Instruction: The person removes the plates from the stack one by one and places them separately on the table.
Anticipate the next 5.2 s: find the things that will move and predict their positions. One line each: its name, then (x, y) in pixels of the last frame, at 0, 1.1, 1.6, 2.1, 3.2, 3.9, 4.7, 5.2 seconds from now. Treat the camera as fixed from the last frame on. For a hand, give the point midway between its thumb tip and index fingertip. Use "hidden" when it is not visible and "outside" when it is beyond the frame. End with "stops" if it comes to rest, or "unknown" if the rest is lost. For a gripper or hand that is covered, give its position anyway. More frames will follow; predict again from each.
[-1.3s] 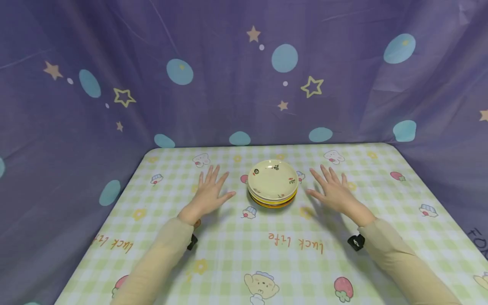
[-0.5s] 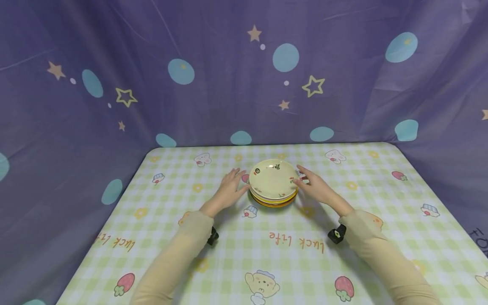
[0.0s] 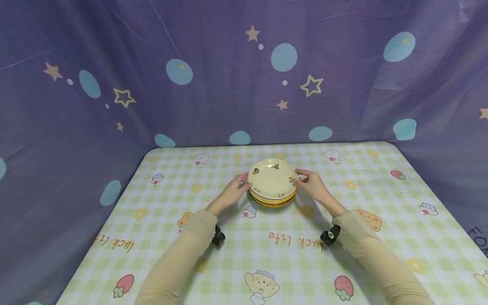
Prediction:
cream floral plate: (272, 179) (278, 179) (285, 175) (298, 172) (325, 173) (333, 181) (336, 188) (335, 190)
right hand: (290, 176) (296, 174) (303, 172) (316, 169) (344, 172) (351, 178) (352, 183) (352, 186)

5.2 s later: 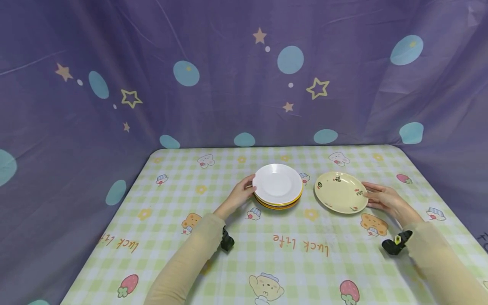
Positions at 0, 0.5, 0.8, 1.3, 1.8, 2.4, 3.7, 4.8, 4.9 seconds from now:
right hand: (358, 189) (357, 185) (350, 178) (328, 176) (311, 177) (299, 176) (294, 180) stops

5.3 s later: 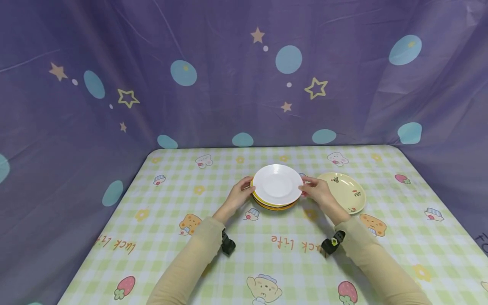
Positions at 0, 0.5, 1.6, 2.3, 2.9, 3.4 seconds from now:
white plate: (278, 185) (279, 185) (291, 184) (302, 181) (316, 180) (330, 180)
right hand: (296, 183) (297, 183) (309, 179) (321, 176) (335, 175) (349, 175)

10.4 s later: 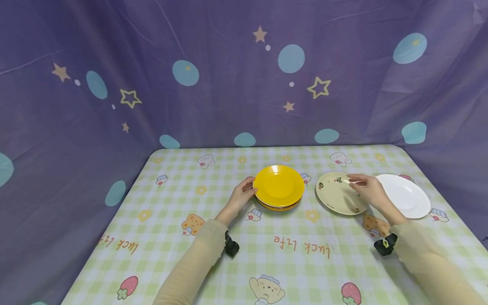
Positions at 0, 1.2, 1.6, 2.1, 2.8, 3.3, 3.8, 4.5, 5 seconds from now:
yellow plate: (279, 186) (279, 186) (278, 185) (278, 186) (279, 186) (283, 188) (286, 189) (295, 191) (305, 196)
right hand: (344, 179) (299, 182) (296, 182) (296, 183) (297, 184) (299, 184) (304, 184) (312, 184) (322, 187)

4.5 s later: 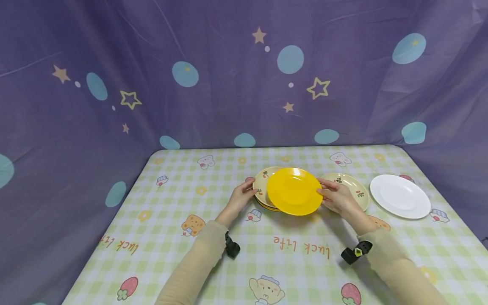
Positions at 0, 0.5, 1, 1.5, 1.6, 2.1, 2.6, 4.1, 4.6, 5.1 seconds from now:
yellow plate: (294, 191) (305, 196) (315, 207) (326, 219) (329, 222) (338, 231) (347, 239) (361, 251) stops
right hand: (312, 184) (321, 187) (328, 194) (340, 203) (342, 205) (351, 213) (358, 219) (366, 224) stops

